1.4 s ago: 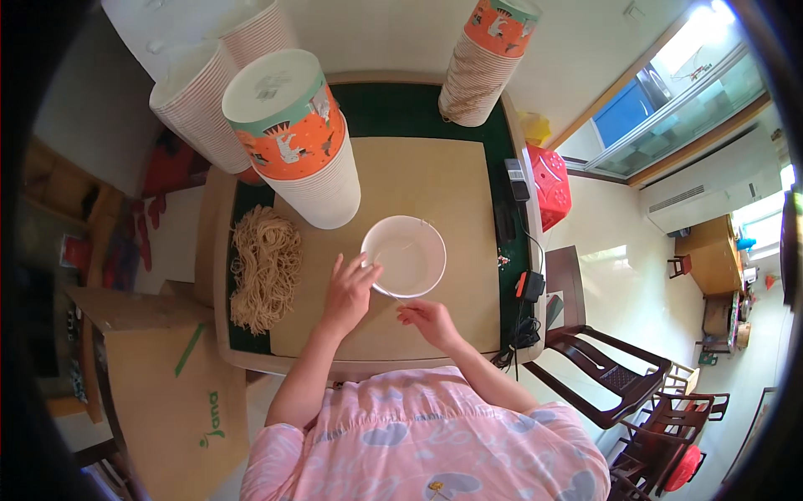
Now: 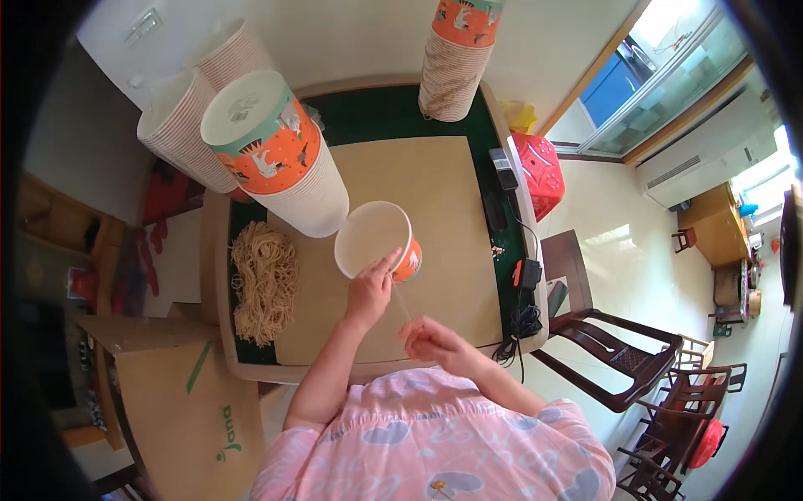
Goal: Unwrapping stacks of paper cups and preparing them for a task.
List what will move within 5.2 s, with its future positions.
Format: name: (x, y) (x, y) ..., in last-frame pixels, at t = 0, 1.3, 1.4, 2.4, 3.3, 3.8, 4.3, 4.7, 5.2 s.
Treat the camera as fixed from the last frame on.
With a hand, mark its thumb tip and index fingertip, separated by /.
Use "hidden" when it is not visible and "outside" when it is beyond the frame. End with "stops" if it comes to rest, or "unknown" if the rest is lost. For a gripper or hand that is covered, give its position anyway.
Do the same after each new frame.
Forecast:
orange printed paper cup: (379, 244) (364, 264) (363, 264) (367, 263) (378, 277) (381, 279) stops
piece of beige twine: (401, 303) (351, 265) (350, 265) (358, 263) (416, 286) (407, 289) (411, 275) stops
left hand: (389, 277)/(397, 259) (376, 285)/(375, 278) (375, 285)/(375, 278) (384, 288)/(386, 273) (411, 287)/(412, 286) (407, 289)/(405, 289) (412, 297)/(406, 276) (416, 289)/(406, 291) (418, 287)/(413, 285)
right hand: (416, 343)/(403, 334) (467, 254)/(464, 244) (461, 258)/(458, 247) (400, 281)/(404, 276) (423, 287)/(424, 283) (413, 291)/(414, 285) (417, 280)/(416, 274) (417, 283)/(420, 279) (411, 284)/(414, 281)

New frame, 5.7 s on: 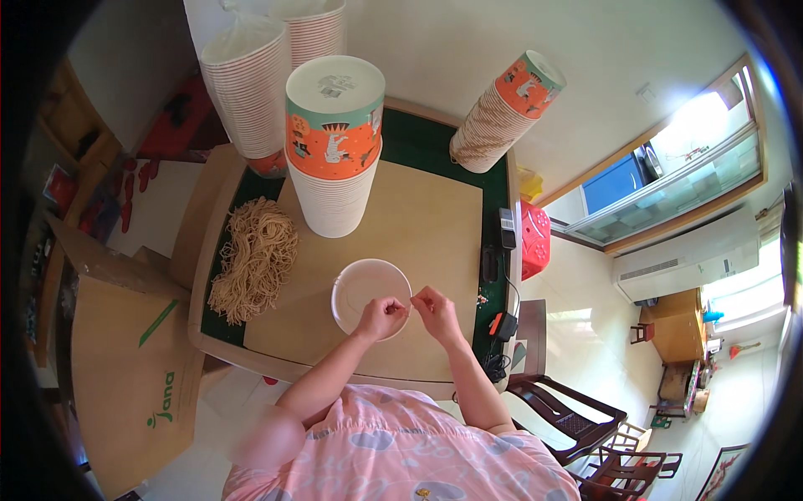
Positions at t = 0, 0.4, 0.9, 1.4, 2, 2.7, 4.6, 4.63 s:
piece of beige twine: (409, 304) (411, 304) (408, 305) (404, 308) (401, 304) (403, 304) (391, 309) (390, 308)
left hand: (408, 310)/(401, 311) (404, 311)/(398, 312) (403, 312)/(400, 312) (402, 310)/(396, 312) (397, 315)/(398, 317) (405, 314)/(401, 310) (388, 310)/(388, 310) (387, 310)/(387, 310)
right hand: (413, 300)/(417, 301) (416, 298)/(420, 297) (413, 307)/(411, 300) (411, 307)/(411, 304) (406, 306)/(406, 305) (409, 305)/(409, 304) (397, 313)/(395, 306) (396, 313)/(394, 306)

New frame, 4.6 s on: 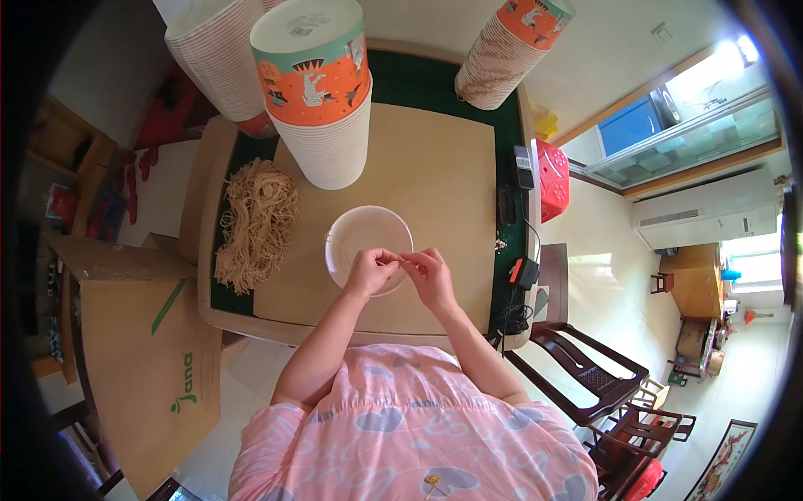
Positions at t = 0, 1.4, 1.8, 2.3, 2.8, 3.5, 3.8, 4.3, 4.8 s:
orange printed paper cup: (369, 247) (366, 247) (368, 248) (367, 251) (367, 252) (366, 251) (367, 252) (368, 277) (372, 285)
left hand: (398, 262)/(398, 261) (383, 262)/(383, 260) (398, 262)/(395, 259) (391, 265)/(388, 263) (389, 264)/(388, 260) (388, 259)/(387, 259) (397, 266)/(394, 269) (418, 282)/(414, 281) (334, 248)/(335, 249)
right hand: (407, 264)/(405, 257) (401, 264)/(403, 261) (402, 265)/(404, 263) (403, 266)/(405, 267) (401, 268)/(403, 267) (399, 268)/(403, 268) (409, 265)/(413, 263) (415, 266)/(417, 263) (399, 240)/(400, 240)

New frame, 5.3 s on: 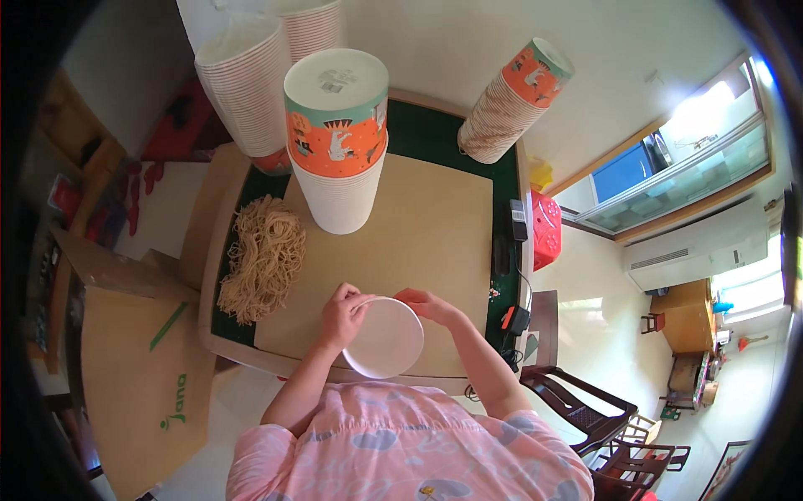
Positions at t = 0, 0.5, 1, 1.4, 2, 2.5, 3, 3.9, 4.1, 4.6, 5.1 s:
orange printed paper cup: (383, 336) (451, 225) (462, 195) (453, 199) (458, 204) stops
orange printed paper cup: (336, 113) (336, 113) (336, 113) (336, 113) (335, 113) (336, 110) (336, 74) (426, 291) (422, 294) (396, 321) (391, 353)
orange printed paper cup: hidden hidden hidden hidden hidden hidden hidden (419, 325) (418, 329) (396, 317) (395, 350)
left hand: (368, 305)/(371, 297) (399, 262)/(406, 241) (356, 264)/(357, 254) (321, 243)/(321, 238) (281, 156)/(281, 158) (282, 151)/(282, 156) (270, 124)/(274, 126) (393, 339)/(387, 307) (393, 329)/(385, 304) (358, 298)/(354, 297) (359, 316)/(360, 318)
right hand: (402, 307)/(396, 299) (479, 231)/(483, 205) (464, 218)/(465, 205) (447, 218)/(453, 204) (389, 157)/(389, 159) (389, 147)/(387, 155) (396, 119)/(392, 124) (422, 340)/(425, 310) (441, 327)/(443, 303) (419, 292)/(425, 285) (409, 316)/(413, 313)

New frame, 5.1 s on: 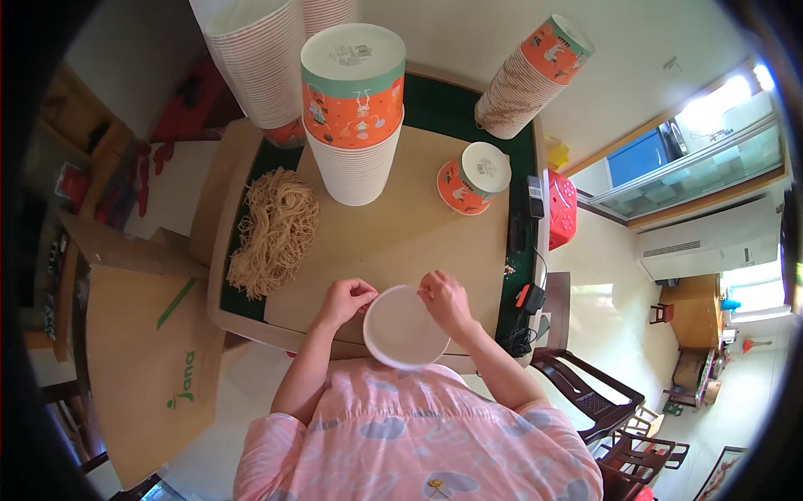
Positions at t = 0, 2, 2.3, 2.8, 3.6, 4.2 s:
orange printed paper cup: (404, 328) (378, 251) stops
orange printed paper cup: (408, 326) (466, 273) stops
piece of beige twine: hidden hidden (287, 224) (258, 209) (379, 328) (413, 322)
left hand: (372, 290)/(373, 291) (284, 225)/(281, 226) (293, 224)/(292, 220) (207, 231)/(205, 228) (384, 339)/(383, 337) (378, 351)/(374, 350)
right hand: (423, 290)/(427, 287) (518, 274)/(519, 271) (506, 268)/(507, 263) (476, 295)/(472, 289) (391, 325)/(379, 332) (439, 296)/(432, 301)

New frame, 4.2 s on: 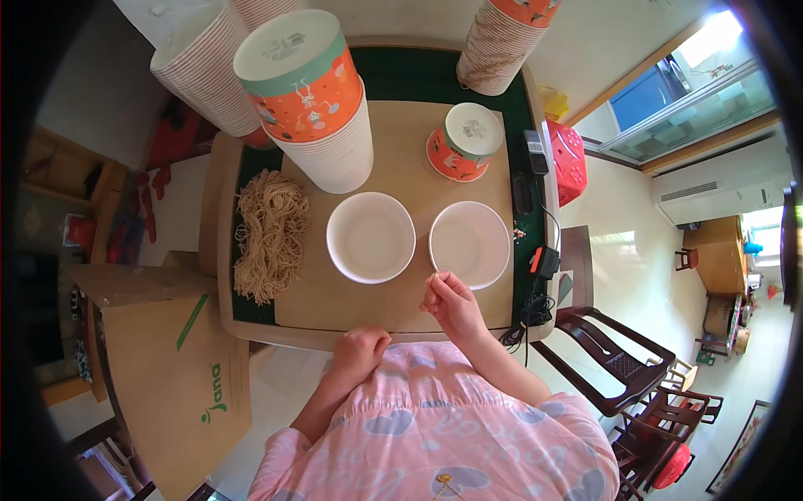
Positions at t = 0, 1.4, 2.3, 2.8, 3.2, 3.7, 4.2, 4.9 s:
orange printed paper cup: (370, 238) (350, 248) (362, 244) (367, 241) (356, 247) (354, 249) (357, 248) (359, 256)
piece of beige twine: (417, 307) (387, 310) (385, 310) (385, 310) (388, 310) (385, 312) (385, 313) (390, 304)
left hand: (386, 340)/(382, 340) (347, 268)/(348, 257) (338, 270)/(338, 253) (341, 255)/(338, 253) (358, 270)/(357, 258) (360, 271)/(359, 259) (362, 269)/(362, 256) (397, 254)/(399, 250)
right hand: (439, 277)/(431, 283) (381, 271)/(381, 268) (396, 285)/(399, 283) (402, 276)/(406, 272) (383, 270)/(384, 265) (379, 267)/(388, 264) (378, 267)/(386, 263) (409, 255)/(409, 252)

